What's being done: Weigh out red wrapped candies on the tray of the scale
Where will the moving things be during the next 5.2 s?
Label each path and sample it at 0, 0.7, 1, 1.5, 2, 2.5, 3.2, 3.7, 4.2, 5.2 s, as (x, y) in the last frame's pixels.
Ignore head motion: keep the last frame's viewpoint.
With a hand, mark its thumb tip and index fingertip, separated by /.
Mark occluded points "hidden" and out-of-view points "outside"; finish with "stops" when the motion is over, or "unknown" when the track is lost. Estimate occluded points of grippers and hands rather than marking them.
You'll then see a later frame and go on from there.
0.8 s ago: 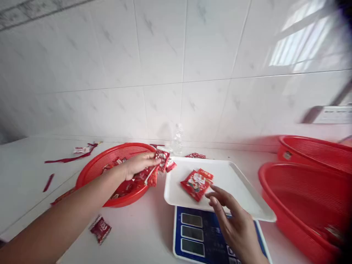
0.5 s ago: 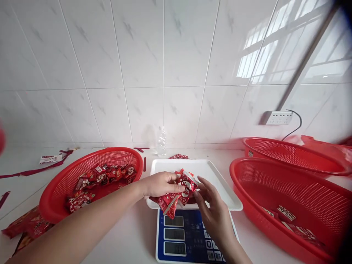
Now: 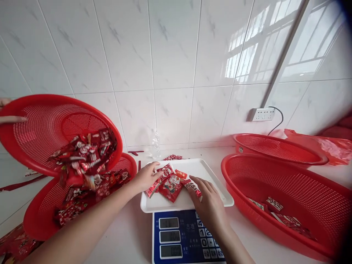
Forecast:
crimson candy with white characters: (192, 188) (189, 191) (190, 197) (191, 197) (192, 197) (192, 197) (194, 191) (193, 191) (193, 190) hidden
left hand: (164, 172)/(162, 167) (169, 198)/(169, 176) (163, 199)/(169, 178) (173, 194)/(176, 168) (186, 183)/(182, 171) (178, 175)/(179, 171) (189, 165)/(186, 175) (176, 161)/(180, 167) (136, 192)/(142, 180) (141, 197)/(145, 185)
right hand: (190, 186)/(188, 178) (188, 194)/(183, 183) (197, 195)/(185, 191) (195, 201)/(186, 204) (193, 196)/(187, 201) (192, 193)/(186, 195) (198, 195)/(189, 193) (192, 191)/(186, 187) (198, 192)/(188, 188) (174, 175)/(173, 168)

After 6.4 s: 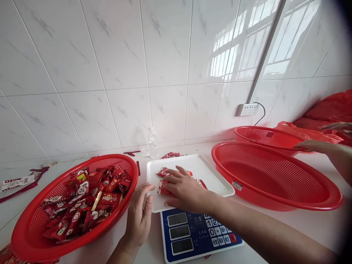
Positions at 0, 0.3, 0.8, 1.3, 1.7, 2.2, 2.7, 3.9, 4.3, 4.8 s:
white candy with red flowers: hidden (162, 186) (163, 197) (165, 212) (166, 220) (169, 222) (172, 222) (172, 225) (170, 219) (171, 215)
left hand: (150, 196)/(154, 187) (152, 196)/(156, 187) (159, 204)/(167, 198) (163, 219)/(169, 216) (155, 217)/(167, 224) (156, 219)/(167, 238) (178, 242)/(171, 208) (174, 242)/(171, 218) (166, 234)/(169, 207) (169, 224)/(168, 202)
right hand: (165, 203)/(161, 191) (166, 186)/(165, 193) (165, 196)/(167, 201) (169, 216)/(175, 222) (172, 209)/(182, 230) (177, 210)/(183, 231) (180, 210)/(183, 230) (171, 246)/(174, 217) (170, 238)/(172, 209) (179, 216)/(173, 211)

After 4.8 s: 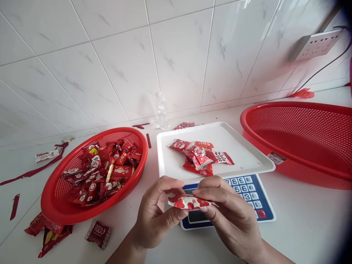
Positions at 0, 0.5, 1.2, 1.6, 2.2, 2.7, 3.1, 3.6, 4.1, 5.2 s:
small orange-red candy: (204, 145) (204, 145) (204, 145) (204, 145) (203, 146) (208, 147) (220, 139) (271, 131) hidden hidden
white candy with red flowers: (189, 202) (187, 197) (169, 173) (170, 173) (168, 175) (170, 175) stops
crimson candy with white characters: (222, 158) (222, 158) (224, 159) (281, 131) (325, 141) (325, 141) (325, 141) (325, 141) (325, 141) hidden
red candy with silver edge: (200, 157) (200, 157) (200, 157) (200, 157) (200, 157) (200, 157) (200, 157) (200, 157) (203, 161) (322, 158)
left hand: (186, 213)/(184, 185) (186, 205)/(176, 181) (163, 177)/(162, 167) (165, 177)/(163, 168) (167, 178)/(164, 169) (168, 179)/(166, 169) stops
right hand: (200, 203)/(192, 197) (191, 210)/(189, 190) (221, 161)/(211, 151) (272, 134)/(268, 127) (201, 148)/(194, 145) (206, 149)/(198, 145) (217, 138)/(212, 139) (279, 128)/(269, 126) (201, 169)/(194, 155) (235, 152)/(230, 144)

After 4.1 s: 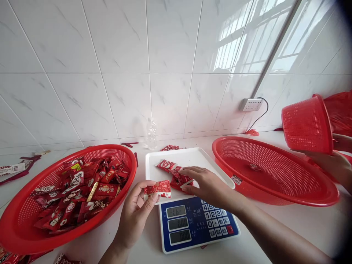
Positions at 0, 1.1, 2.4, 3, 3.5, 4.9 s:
large red snack packet: (179, 185) (179, 185) (238, 158) hidden hidden hidden
white candy with red flowers: (158, 188) (159, 190) (160, 191) (159, 189) (161, 192) (239, 159)
red candy with silver edge: (184, 178) (256, 178) hidden hidden hidden hidden
dark red candy with round logo: (166, 166) (166, 166) (166, 166) (164, 166) (179, 172) hidden
left hand: (157, 191)/(155, 185) (157, 193)/(156, 186) (160, 195)/(158, 186) (158, 196)/(158, 186) (160, 197)/(162, 189) (170, 212)/(174, 197)
right hand: (183, 186)/(178, 174) (208, 173)/(205, 167) (244, 156)/(242, 157) (166, 177)/(161, 166) (182, 168)/(176, 170) (254, 166)/(250, 161)

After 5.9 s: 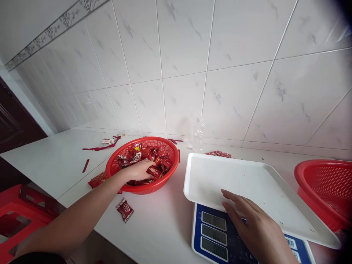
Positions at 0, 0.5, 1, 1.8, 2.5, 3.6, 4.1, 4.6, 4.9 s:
long dark red lettered candy: hidden hidden hidden (179, 163) (213, 190) (213, 190) (213, 190) (212, 187) (223, 185)
small bright red candy: hidden hidden hidden hidden hidden (164, 150) (176, 155) (202, 172) (199, 174)
left hand: (153, 177)/(157, 168) (163, 173)/(158, 161) (166, 173)/(165, 168) (185, 162)/(182, 158) (183, 155)/(184, 152) (164, 146)/(163, 145) (179, 151)/(179, 151) (207, 194)/(210, 178) (179, 165)/(184, 167)
right hand: (226, 202)/(221, 192) (227, 202)/(220, 193) (227, 203)/(220, 193) (227, 202)/(220, 193) (227, 202)/(220, 193) (225, 202)/(219, 192) (227, 201)/(219, 192) (219, 208)/(215, 194) (229, 202)/(226, 194)

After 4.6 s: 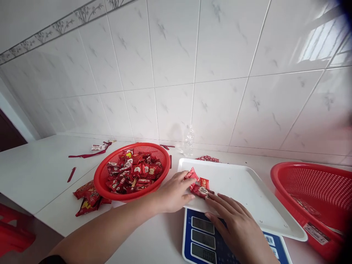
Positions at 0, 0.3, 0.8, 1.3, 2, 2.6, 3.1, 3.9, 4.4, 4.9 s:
long dark red lettered candy: (201, 191) (211, 189) (214, 189) stops
red candies with gold trim: hidden hidden hidden hidden (151, 177) (150, 161) (194, 193) (198, 189) (199, 196) (198, 189)
left hand: (196, 198)/(198, 182) (170, 170)/(175, 172) (156, 180)/(158, 175) (160, 180)/(159, 179) (152, 186)/(156, 176) (158, 164)/(156, 163) (201, 191)/(204, 184) (201, 193)/(200, 177) (195, 204)/(209, 189) (197, 195)/(200, 186)
right hand: (207, 211)/(204, 197) (216, 205)/(214, 197) (214, 204)/(212, 195) (215, 203)/(211, 195) (216, 203)/(213, 196) (215, 205)/(210, 194) (215, 202)/(213, 198) (211, 205)/(207, 193) (214, 203)/(208, 190) (215, 203)/(211, 198)

